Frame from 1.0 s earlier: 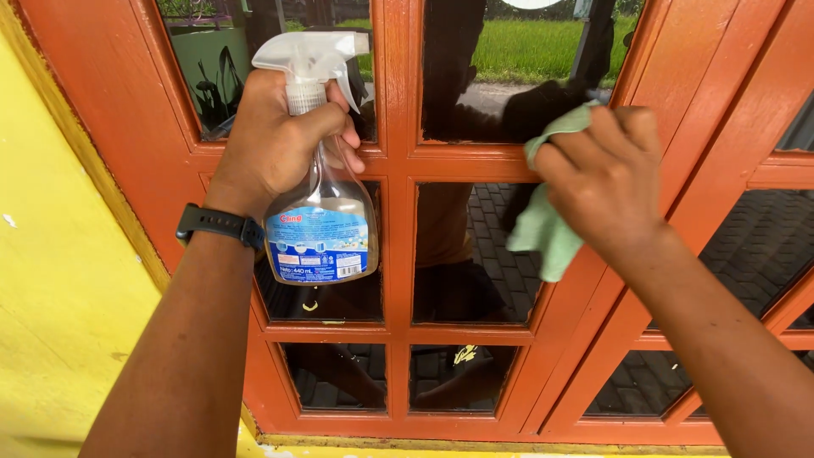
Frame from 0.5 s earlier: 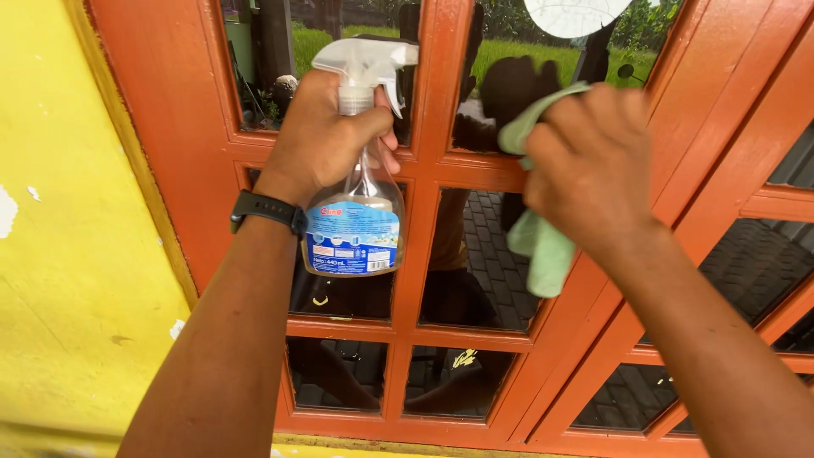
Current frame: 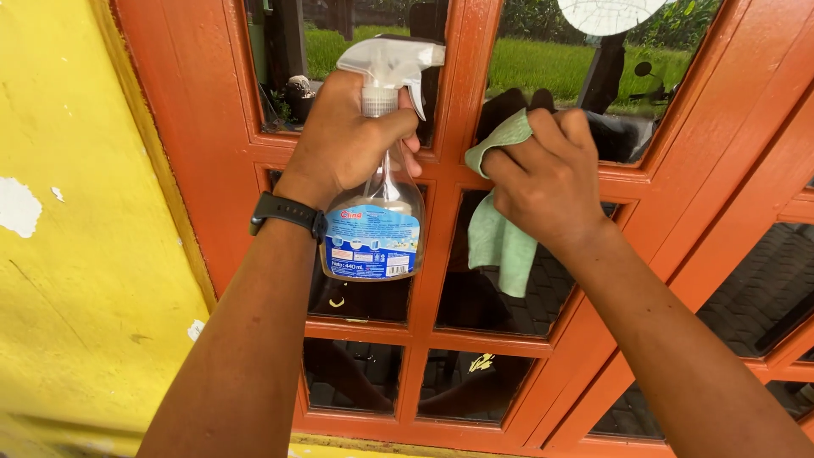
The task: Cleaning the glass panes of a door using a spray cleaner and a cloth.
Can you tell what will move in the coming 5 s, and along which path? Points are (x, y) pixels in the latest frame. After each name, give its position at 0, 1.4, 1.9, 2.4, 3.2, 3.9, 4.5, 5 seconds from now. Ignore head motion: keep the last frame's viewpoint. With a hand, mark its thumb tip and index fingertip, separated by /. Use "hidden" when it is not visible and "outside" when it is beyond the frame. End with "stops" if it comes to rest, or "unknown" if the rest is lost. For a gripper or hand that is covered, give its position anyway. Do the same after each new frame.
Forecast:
light green cloth: (504, 201) (497, 189) (634, 200) (505, 192) (627, 204) (505, 191) (588, 200) (646, 206)
right hand: (512, 165)/(499, 166) (492, 153)/(496, 161) (642, 177)/(639, 176) (517, 149)/(501, 153) (663, 196)/(662, 196) (504, 161)/(496, 167) (620, 172)/(604, 186) (699, 172)/(682, 180)

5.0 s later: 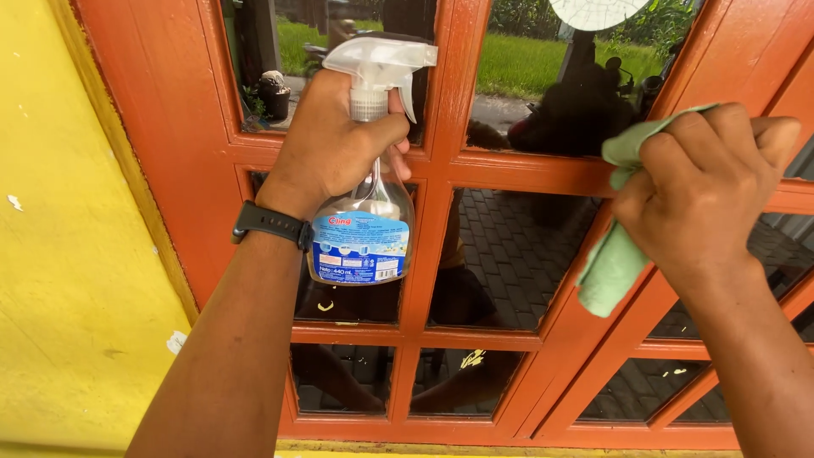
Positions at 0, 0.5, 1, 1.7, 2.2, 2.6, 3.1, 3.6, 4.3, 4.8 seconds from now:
clear spray bottle with blue label: (365, 176) (356, 177) (363, 176) (346, 174) (346, 176) (358, 178) (355, 174) (362, 181) (365, 171) (360, 172)
light green cloth: (628, 209) (471, 196) (580, 200) (477, 182) (498, 195) (609, 211) (487, 188) (535, 200) (567, 193) (508, 194)
left hand: (401, 122)/(401, 122) (397, 120)/(397, 123) (402, 120)/(405, 118) (381, 112)/(383, 113) (369, 121)/(384, 110) (386, 119)/(393, 113) (390, 110)/(392, 114) (395, 112)/(397, 114) (400, 118)/(400, 116) (396, 109)/(395, 110)
right hand: (680, 174)/(664, 183) (487, 157)/(472, 157) (607, 171)/(606, 181) (471, 147)/(460, 148) (510, 156)/(502, 166) (643, 180)/(622, 187) (491, 138)/(475, 149) (566, 158)/(553, 178) (590, 131)/(566, 143) (511, 155)/(508, 160)

